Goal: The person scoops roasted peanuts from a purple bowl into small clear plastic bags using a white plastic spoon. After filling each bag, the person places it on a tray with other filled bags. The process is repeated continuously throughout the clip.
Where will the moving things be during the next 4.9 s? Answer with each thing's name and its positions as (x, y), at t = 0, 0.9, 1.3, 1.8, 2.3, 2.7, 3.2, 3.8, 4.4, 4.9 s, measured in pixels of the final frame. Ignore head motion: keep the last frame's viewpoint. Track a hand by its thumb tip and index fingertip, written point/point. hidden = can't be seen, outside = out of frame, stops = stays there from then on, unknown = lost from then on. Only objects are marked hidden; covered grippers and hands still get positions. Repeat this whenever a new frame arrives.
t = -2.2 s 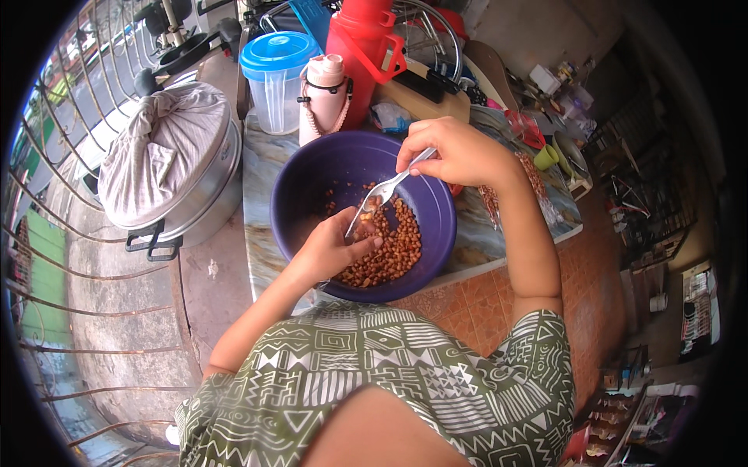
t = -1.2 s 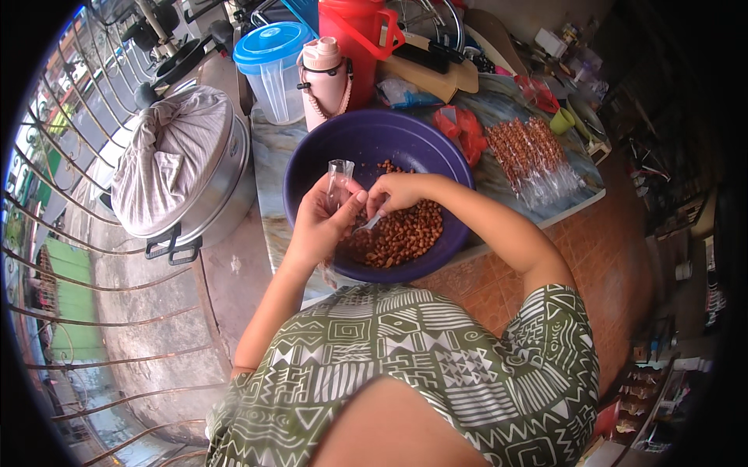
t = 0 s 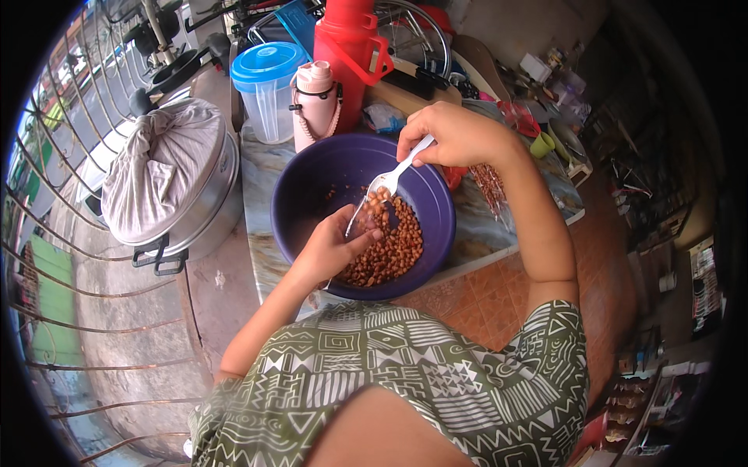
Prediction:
white plastic spoon: (402, 167) (380, 233) (400, 194) (406, 168) (406, 170) (387, 171) (424, 207) (403, 225) (405, 165) (402, 166)
narrow clear plastic bag: (360, 223) (348, 222) (348, 221) (360, 227) (365, 226) (362, 222) (345, 225) (347, 223) (358, 223) (363, 222)
left hand: (379, 234)/(372, 231) (374, 227)/(365, 223) (377, 229)/(364, 224) (386, 241)/(373, 229) (388, 240)/(374, 227) (385, 231)/(378, 216) (373, 230)/(364, 227) (371, 229)/(363, 227) (383, 234)/(373, 231) (384, 233)/(375, 222)
right hand: (420, 164)/(406, 157) (383, 242)/(375, 236) (411, 197)/(402, 192) (424, 163)/(410, 158) (424, 164)/(412, 157) (412, 156)/(401, 153) (438, 200)/(429, 196) (416, 224)/(406, 220) (425, 162)/(413, 156) (417, 163)/(404, 156)

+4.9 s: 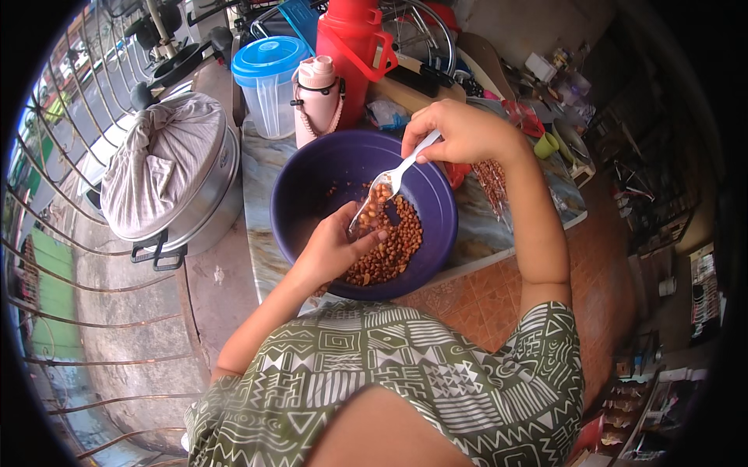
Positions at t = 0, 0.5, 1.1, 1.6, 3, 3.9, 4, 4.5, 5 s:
white plastic spoon: (406, 165) (391, 169) (383, 219) (385, 218) (420, 168) (405, 217) stops
narrow clear plastic bag: (365, 221) (357, 221) (339, 216) (322, 211) (355, 215) (418, 243) (447, 249) (539, 172) (524, 171)
left hand: (386, 232)/(377, 221) (385, 227)/(377, 218) (368, 221)/(358, 215) (354, 211)/(342, 207) (381, 218)/(371, 219) (444, 260)/(404, 183) (467, 263)/(430, 186) (497, 249)/(466, 195) (488, 241)/(468, 203)
right hand: (421, 162)/(408, 154) (414, 157)/(404, 152) (397, 213)/(387, 211) (400, 217)/(391, 211) (441, 166)/(434, 159) (431, 262)/(423, 236) (455, 256)/(450, 240) (548, 139)/(548, 136) (528, 161)/(529, 159)

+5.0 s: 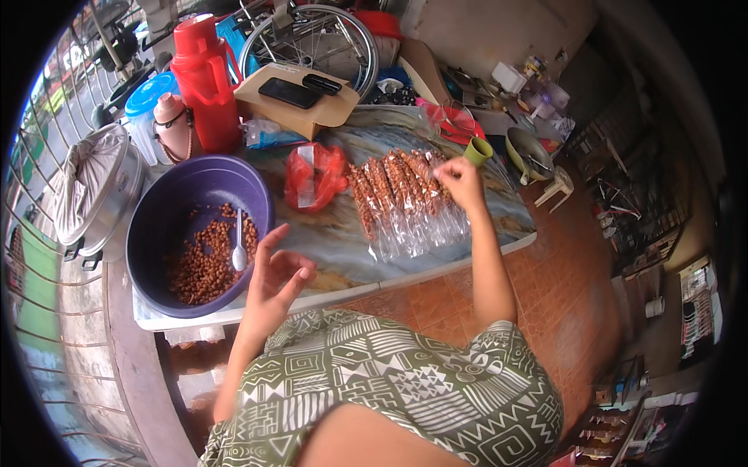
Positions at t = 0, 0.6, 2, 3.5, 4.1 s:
narrow clear plastic bag: (430, 184) (440, 196) hidden hidden hidden
narrow clear plastic bag: hidden hidden hidden (349, 150) (380, 211)
left hand: (309, 273)/(288, 227) (347, 285)/(348, 261) (257, 377)/(252, 379) (349, 212)/(321, 184) (356, 253)/(346, 201)
right hand: (434, 172)/(438, 170) (429, 218)/(433, 215) (314, 190)/(315, 186) (386, 136)/(385, 133) (413, 187)/(418, 181)

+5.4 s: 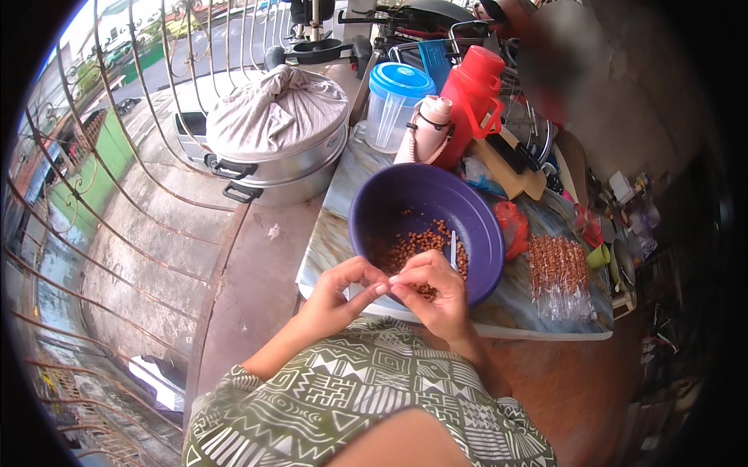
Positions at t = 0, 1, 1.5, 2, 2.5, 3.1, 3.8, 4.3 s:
white plastic spoon: (453, 252) (453, 252) (453, 252) (453, 252) (453, 252) (453, 252) (453, 263) (474, 232)
narrow clear plastic bag: (389, 283) (388, 244) (405, 277) (414, 270) (389, 261) (346, 255) (349, 253) (340, 242)
left hand: (385, 291)/(385, 286) (371, 252)/(363, 240) (376, 273)/(365, 270) (368, 269)/(360, 263) (330, 266)/(339, 203) (356, 274)/(373, 229) (352, 260)/(358, 256) (347, 254)/(348, 242)
right hand: (395, 290)/(397, 281) (429, 246)/(433, 248) (444, 277)/(446, 272) (473, 271)/(476, 267) (439, 265)/(442, 259) (374, 263)/(378, 258) (452, 245)/(460, 238) (475, 222)/(483, 218)

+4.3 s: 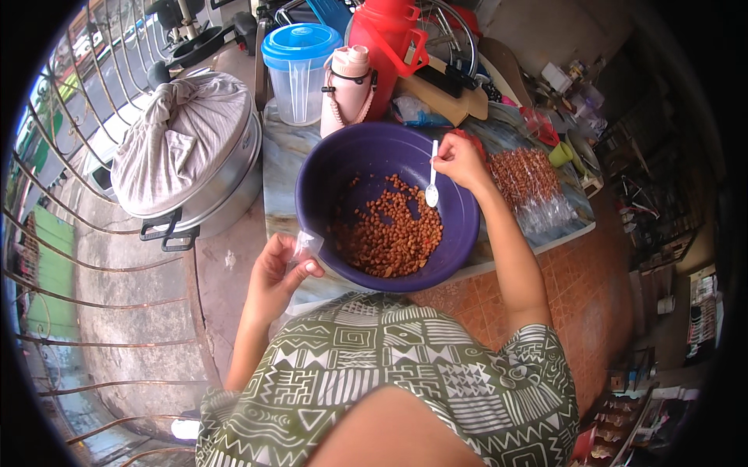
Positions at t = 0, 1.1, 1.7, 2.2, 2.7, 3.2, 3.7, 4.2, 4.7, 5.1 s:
white plastic spoon: (434, 176) (365, 231) (403, 171) (402, 195) (394, 232) (355, 217) (411, 177) (440, 233) (418, 172) (430, 219)
narrow clear plastic bag: (300, 253) (281, 252) (309, 243) (301, 247) (295, 256) (297, 247) (304, 246) (315, 254) stops
left hand: (314, 263)/(310, 250) (300, 254)/(297, 238) (324, 256)/(320, 234) (314, 259)/(311, 239) (312, 266)/(307, 246) (313, 263)/(309, 241) (319, 260)/(315, 239) (327, 270)/(323, 248) stops
right hand: (430, 164)/(437, 158) (385, 213)/(373, 219) (424, 175)/(411, 168) (431, 194)/(415, 190) (420, 225)/(402, 225) (383, 215)/(365, 214) (434, 177)/(425, 176) (462, 238)/(459, 234) (436, 180)/(427, 174) (457, 218)/(448, 216)

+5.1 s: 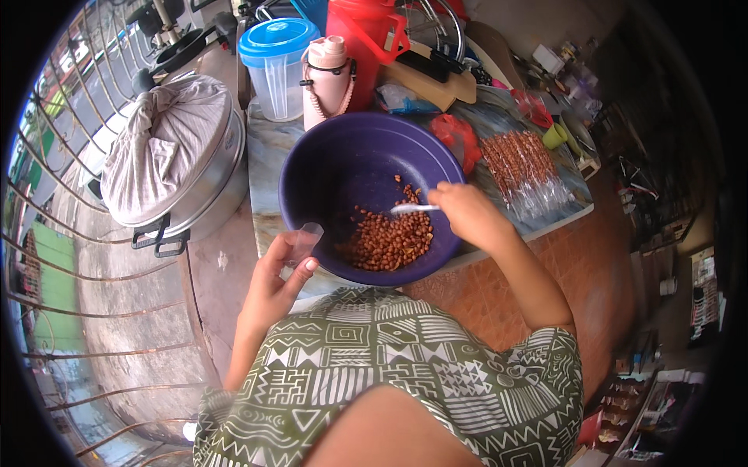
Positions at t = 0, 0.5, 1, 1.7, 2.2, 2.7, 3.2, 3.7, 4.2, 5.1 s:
white plastic spoon: (418, 208) (406, 216) (406, 217) (421, 173) (419, 173) (418, 157) (396, 227) (426, 185) (413, 170) (400, 171)
narrow clear plastic bag: (300, 248) (330, 232) (346, 230) (360, 217) stops
left hand: (315, 262)/(311, 238) (339, 246)/(336, 226) (353, 242)/(345, 236) (369, 228)/(371, 228) (377, 225)/(371, 229) (374, 218)/(378, 215) (369, 221)/(377, 216) (370, 227)/(377, 226) (372, 229)/(378, 225) (377, 233)/(378, 219)
right hand: (447, 205)/(438, 204) (427, 213)/(413, 210) (417, 213)/(407, 212) (436, 176)/(429, 166) (438, 171)/(431, 161) (436, 159)/(432, 151) (401, 234)/(393, 226) (438, 189)/(431, 182) (429, 173)/(423, 161) (421, 171)/(416, 160)

